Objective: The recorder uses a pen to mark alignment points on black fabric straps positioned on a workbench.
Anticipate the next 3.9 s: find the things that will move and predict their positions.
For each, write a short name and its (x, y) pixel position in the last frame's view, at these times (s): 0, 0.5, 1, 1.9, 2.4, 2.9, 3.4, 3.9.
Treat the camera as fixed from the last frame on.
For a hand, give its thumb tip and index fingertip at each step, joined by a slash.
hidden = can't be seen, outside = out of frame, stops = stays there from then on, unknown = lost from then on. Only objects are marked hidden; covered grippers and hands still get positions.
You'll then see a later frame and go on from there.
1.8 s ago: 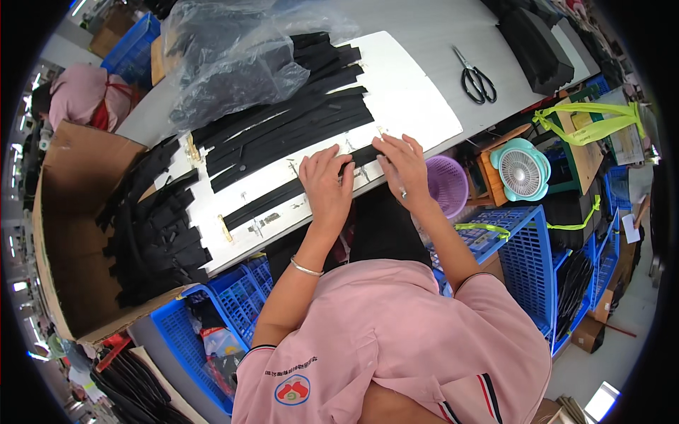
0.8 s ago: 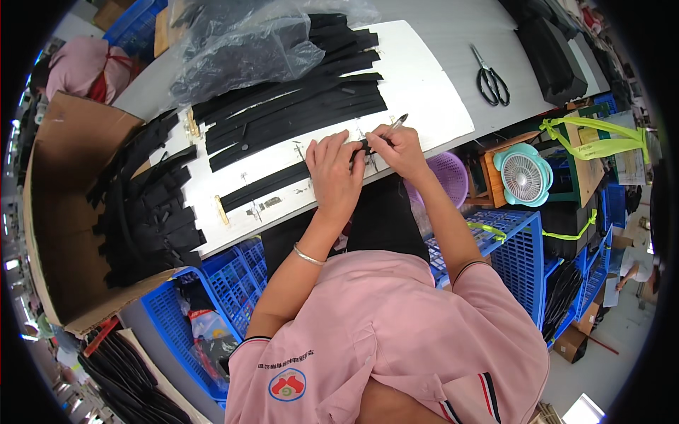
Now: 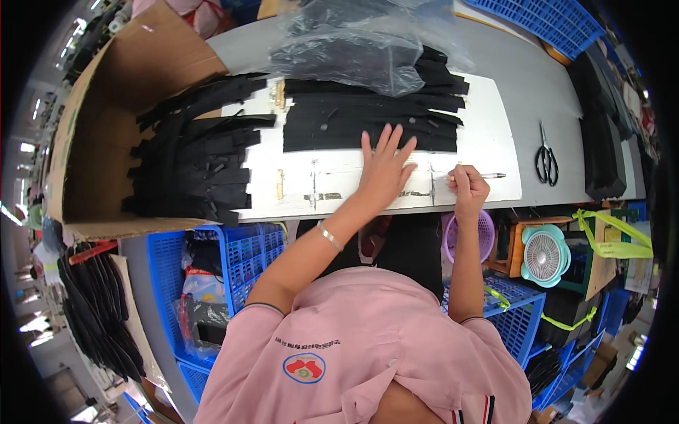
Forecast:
pen: (480, 176) (474, 171) (468, 177) (447, 201) (454, 216) (457, 215) (443, 207) (353, 160)
black fabric zipper strap: (369, 143) (371, 126) stops
black fabric zipper strap: (217, 125) (213, 125) (318, 148) (367, 177) (372, 180) (369, 181) (369, 181) (375, 180)
left hand: (414, 166)/(414, 140) (263, 126)/(260, 105) (387, 184)/(391, 168) (384, 179)/(383, 164) (348, 175)/(346, 159) (326, 206)/(308, 180) (329, 208)/(309, 181) (333, 206)/(312, 180)
right hand: (456, 168)/(450, 172) (451, 164)/(446, 166) (449, 163)/(447, 153) (444, 176)/(452, 169) (447, 194)/(453, 183) (453, 192)/(457, 181) (436, 179)/(439, 164) (327, 170)/(326, 167)

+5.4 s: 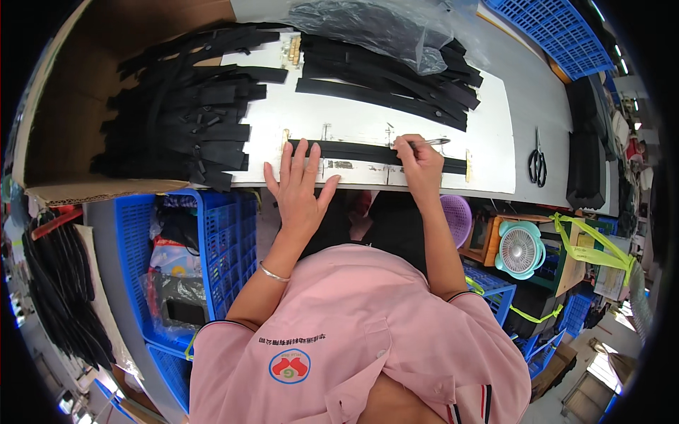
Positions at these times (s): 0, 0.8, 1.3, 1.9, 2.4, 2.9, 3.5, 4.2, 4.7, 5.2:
pen: (424, 143) (418, 147) (408, 146) (467, 155) (456, 155) (455, 158) (481, 169) stops
black fabric zipper strap: (380, 155) (379, 155) (382, 156) (377, 155) (375, 156) (374, 153) (379, 100) (378, 117) stops
left hand: (334, 179)/(317, 148) (380, 161)/(379, 154) (378, 160)/(379, 153) (391, 163)/(394, 157) (430, 168)/(431, 162) (428, 167)/(429, 161) (416, 125)/(416, 103) outside (273, 98)/(281, 75) (251, 101)/(250, 97)
right hand: (396, 142)/(396, 144) (394, 144)/(394, 146) (389, 150)/(389, 152) (447, 150)/(443, 153) (442, 150)/(441, 152) (438, 158)/(437, 159) (461, 152)/(456, 147) (459, 151)/(455, 146) (465, 154)/(461, 144) (458, 153)/(456, 143)

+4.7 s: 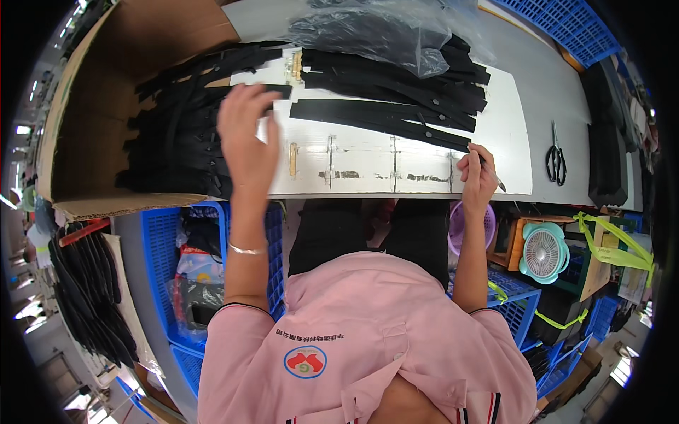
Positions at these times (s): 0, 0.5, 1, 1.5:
pen: (490, 173) (489, 173) (481, 169) (456, 180)
black fabric zipper strap: hidden hidden (205, 125) (335, 142)
left hand: (271, 118)/(274, 96) (257, 120)/(256, 117) (244, 119)/(239, 120) (413, 175)/(417, 157)
right hand: (473, 154)/(469, 145) (466, 153)/(463, 143) (463, 153)/(461, 145) (442, 158)/(450, 149)

